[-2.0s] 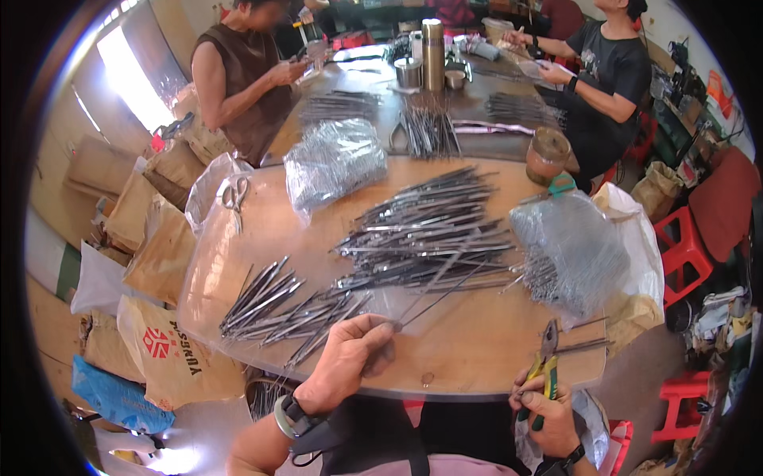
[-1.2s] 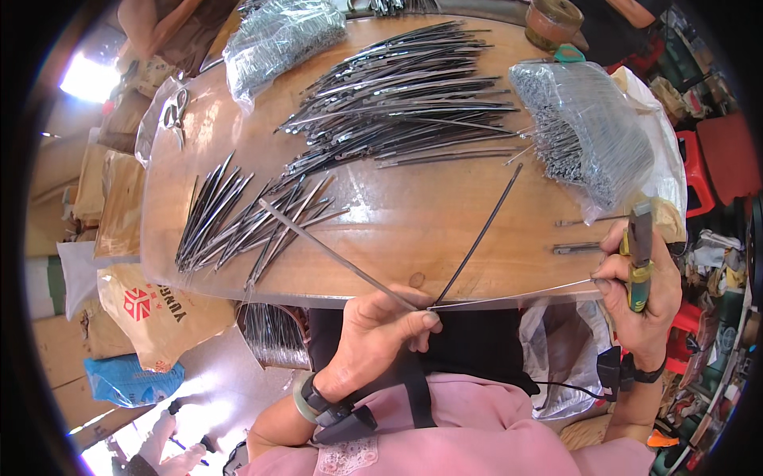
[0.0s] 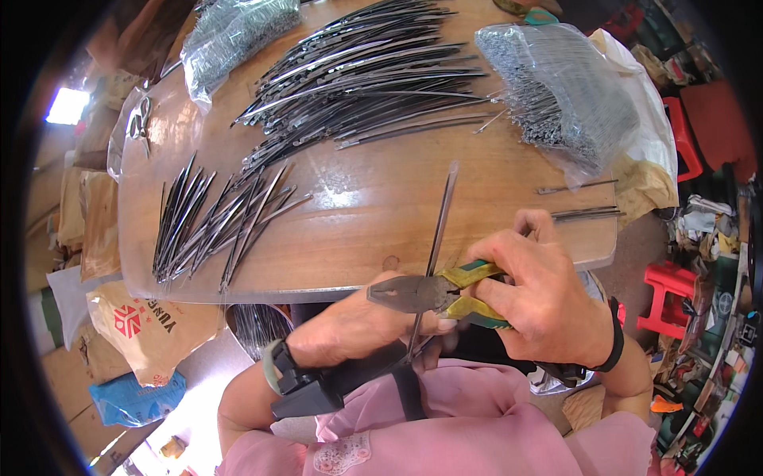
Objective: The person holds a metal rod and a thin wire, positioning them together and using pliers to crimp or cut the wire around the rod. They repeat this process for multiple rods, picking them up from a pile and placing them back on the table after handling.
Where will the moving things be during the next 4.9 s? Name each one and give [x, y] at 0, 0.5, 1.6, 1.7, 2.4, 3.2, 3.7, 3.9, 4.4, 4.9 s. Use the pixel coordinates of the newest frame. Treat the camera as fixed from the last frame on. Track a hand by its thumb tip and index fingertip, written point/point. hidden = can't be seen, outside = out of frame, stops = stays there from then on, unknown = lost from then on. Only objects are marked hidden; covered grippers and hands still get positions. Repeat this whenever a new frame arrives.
yellow and green pliers: [446, 295] [510, 299] [490, 256] [496, 237] [469, 311] [518, 210] [515, 211] [519, 212] [513, 208] [507, 208]
hinged dark metal rod: [415, 343] [422, 298] [375, 292] [385, 298] [419, 293] [427, 362] [415, 334] [401, 324] [401, 326] [384, 313]
thin silver wire: [432, 336] [448, 255] [401, 228] [415, 233] [443, 242] [467, 304] [463, 290] [455, 287] [449, 287] [437, 286]
left hand: [457, 323]/[458, 323] [424, 295]/[437, 300] [382, 288]/[393, 289] [395, 290]/[405, 298] [413, 298]/[418, 301] [434, 315]/[446, 315] [420, 327]/[421, 330] [406, 313]/[405, 317] [406, 321]/[403, 324] [391, 313]/[393, 312]
right hand: [498, 305]/[486, 289] [501, 334]/[498, 303] [473, 323]/[465, 282] [483, 304]/[477, 268] [481, 349]/[475, 317] [495, 243]/[491, 243] [492, 240]/[485, 239] [494, 248]/[488, 247] [486, 243]/[484, 242] [473, 252]/[480, 235]

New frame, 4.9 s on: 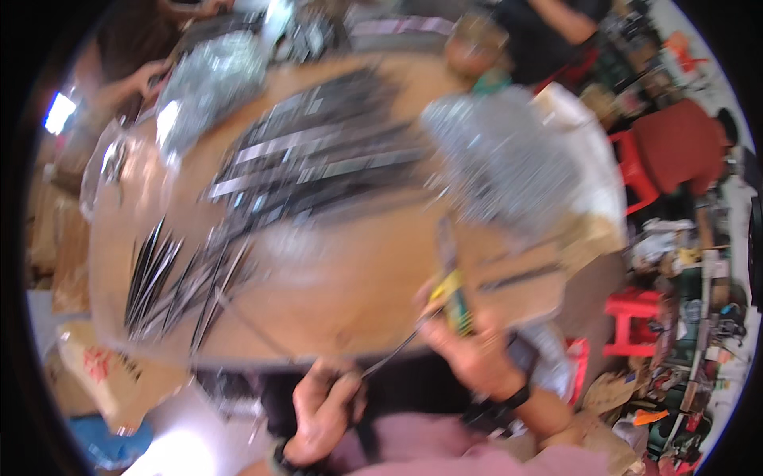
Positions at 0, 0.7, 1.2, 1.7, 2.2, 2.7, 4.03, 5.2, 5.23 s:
yellow and green pliers: [452, 283] [460, 299] [413, 369] [396, 387] [410, 374] [449, 305] [379, 362] [400, 374] [398, 370]
hinged dark metal rod: [346, 377] [340, 394] [329, 356] [339, 367] [330, 385] [354, 398] [350, 415] [349, 368] [341, 365]
thin silver wire: [391, 353] [389, 368] [362, 317] [384, 334] [366, 357] [386, 358] [375, 398] [371, 329] [365, 325]
left hand: [352, 376]/[353, 376] [349, 385]/[347, 387] [333, 356]/[326, 355] [344, 367]/[336, 367] [333, 385]/[329, 386] [361, 394]/[353, 395] [361, 388]/[376, 371] [351, 368]/[356, 366] [344, 361]/[350, 358]
right hand: [422, 324]/[427, 308] [430, 338]/[429, 334] [411, 406]/[403, 385] [399, 420]/[389, 398] [401, 414]/[386, 379] [449, 343]/[445, 327] [422, 373]/[413, 360] [416, 399]/[414, 373] [410, 396]/[408, 369]

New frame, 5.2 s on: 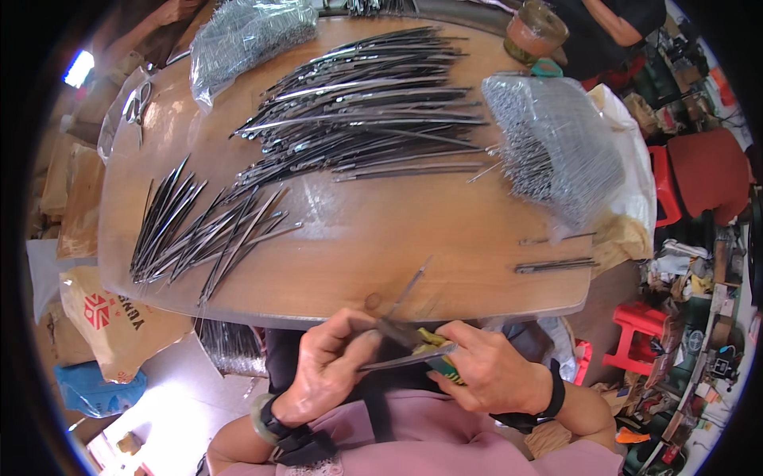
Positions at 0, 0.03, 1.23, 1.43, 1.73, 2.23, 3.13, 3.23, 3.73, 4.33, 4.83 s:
yellow and green pliers: [424, 347] [422, 343] [667, 232] [603, 247] [581, 276] [562, 285] [475, 299] [461, 300] [446, 335] [477, 339] [411, 333]
hinged dark metal rod: [377, 336] [369, 331] [256, 274] [240, 265] stops
hinged dark metal rod: [409, 173] [409, 173] [406, 174] [392, 227] [355, 309] [403, 339] [402, 354] [402, 354] [396, 378] [406, 336] [364, 312]
thin silver wire: hidden hidden [548, 219] [503, 253] [489, 279] [463, 327] [441, 336] [437, 336] [407, 376] [442, 292] [378, 274]
left hand: [376, 336]/[382, 333] [370, 327]/[377, 324] [345, 204]/[352, 190] [340, 253]/[335, 249] [328, 315]/[351, 278] [404, 347]/[401, 341] [407, 359]/[406, 356] [407, 361]/[406, 358] [419, 352]/[435, 336] [412, 329]/[416, 327] [362, 321]/[365, 321]
right hand: [437, 376]/[439, 348] [432, 372]/[434, 343] [635, 241]/[635, 223] [571, 269]/[573, 261] [579, 292]/[575, 283] [525, 318]/[534, 304] [489, 324]/[493, 308] [485, 322]/[487, 305] [473, 346]/[471, 330] [470, 372]/[472, 344] [428, 366]/[433, 337]

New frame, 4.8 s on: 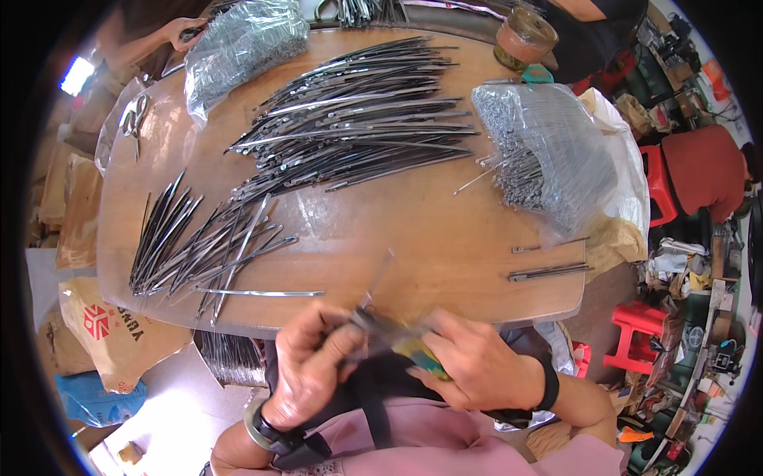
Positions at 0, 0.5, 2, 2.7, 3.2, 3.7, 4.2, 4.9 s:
yellow and green pliers: [408, 343] [463, 200] [420, 334] [419, 319] [492, 246] [466, 281] [482, 247] [461, 259]
hinged dark metal rod: [360, 324] [279, 267] hidden hidden hidden hidden hidden hidden
thin silver wire: hidden hidden [479, 258] [479, 265] [452, 292] [416, 326] [368, 292] [398, 312]
small bunch of dark metal rods: [197, 244] [197, 244] [197, 244] [184, 234] stops
left hand: [359, 332]/[362, 332] [268, 311]/[237, 264] [288, 191]/[286, 167] [217, 259]/[214, 222] [410, 333]/[417, 291] [388, 331]/[409, 320] [270, 254]/[263, 220] [284, 211]/[285, 202]
right hand: [426, 374]/[430, 345] [495, 213]/[494, 202] [458, 332]/[463, 330] [446, 323]/[448, 320] [430, 326]/[431, 305] [445, 321]/[448, 303] [455, 294]/[455, 276] [439, 306]/[441, 293]

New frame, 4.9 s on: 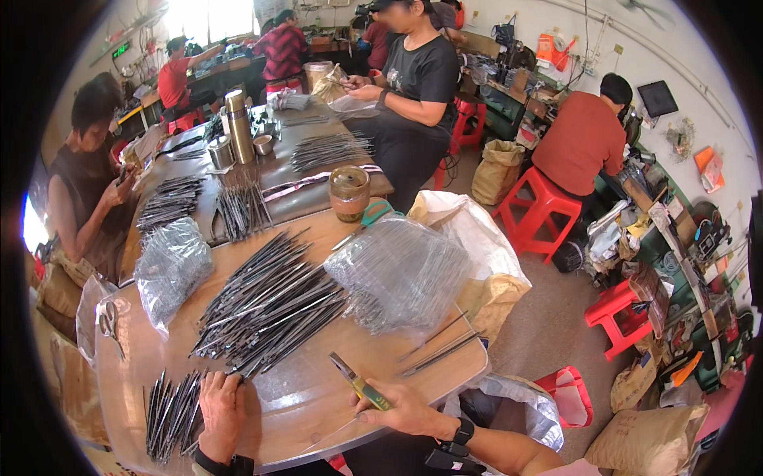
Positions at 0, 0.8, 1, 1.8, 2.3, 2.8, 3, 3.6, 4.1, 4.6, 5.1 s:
yellow and green pliers: [361, 384] [358, 386] [357, 386] [401, 379] [435, 340] [451, 337] [443, 350] [453, 329] [416, 372] [346, 415] [346, 443]
hinged dark metal rod: [244, 367] [247, 399] [257, 410] [258, 442] [267, 446] [292, 437] [308, 447] [333, 444] [346, 457] [350, 468] outside
thin silver wire: [334, 433] [333, 433] [333, 433] [341, 452] [355, 417] [362, 409] [367, 414] [383, 409] [374, 430] [361, 445] [358, 475]
left hand: [239, 390]/[237, 384] [239, 417]/[240, 418] [251, 426]/[259, 433] [265, 466]/[267, 441] [268, 445]/[269, 444] [298, 441]/[295, 435] [310, 448]/[307, 442] [335, 448]/[333, 448] [352, 461]/[351, 461] [356, 473]/[359, 469] [365, 456]/[374, 457]
right hand: [360, 420]/[359, 411] [358, 419]/[359, 411] [358, 420]/[358, 411] [396, 417]/[391, 413] [412, 391]/[411, 383] [423, 382]/[422, 371] [427, 389]/[427, 375] [432, 379]/[434, 366] [409, 405]/[403, 388] [385, 423]/[371, 414] [388, 439]/[375, 431]

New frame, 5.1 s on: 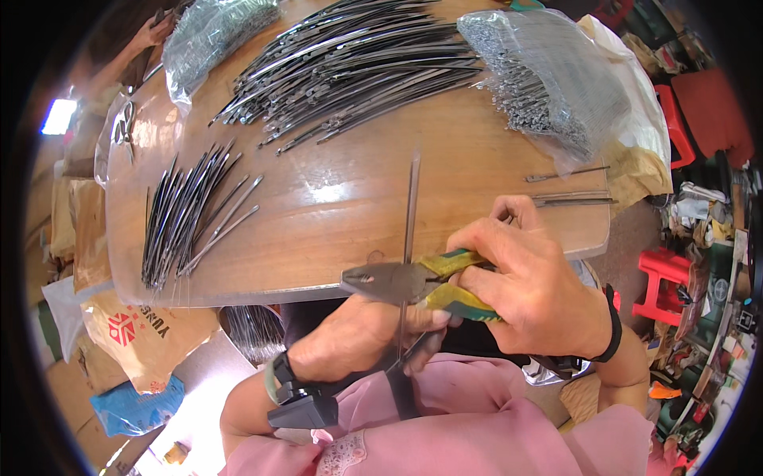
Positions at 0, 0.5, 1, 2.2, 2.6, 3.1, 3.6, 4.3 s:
yellow and green pliers: [422, 284] [488, 293] [430, 298] [552, 106] [594, 125] [662, 222] [645, 226] [548, 185]
hinged dark metal rod: [401, 351] [412, 301] [373, 288] hidden hidden hidden hidden hidden
hinged dark metal rod: hidden hidden hidden [361, 117] [347, 159] [314, 255] [368, 310] [399, 298]
thin silver wire: [420, 343] [445, 252] [390, 245] hidden hidden hidden hidden hidden
thin silver wire: hidden hidden hidden hidden hidden [566, 176] [518, 299] [474, 253]
left hand: [442, 312]/[448, 316] [418, 300]/[427, 294] [373, 291]/[380, 290] [329, 143]/[326, 135] [309, 189]/[310, 184] [310, 278]/[328, 272] [369, 314]/[384, 287] [407, 309]/[409, 301]
right hand: [484, 296]/[476, 279] [486, 335]/[483, 299] [447, 332]/[449, 300] [579, 147]/[586, 123] [603, 161]/[609, 134] [615, 222]/[627, 210] [602, 277]/[596, 260] [551, 228]/[546, 215]

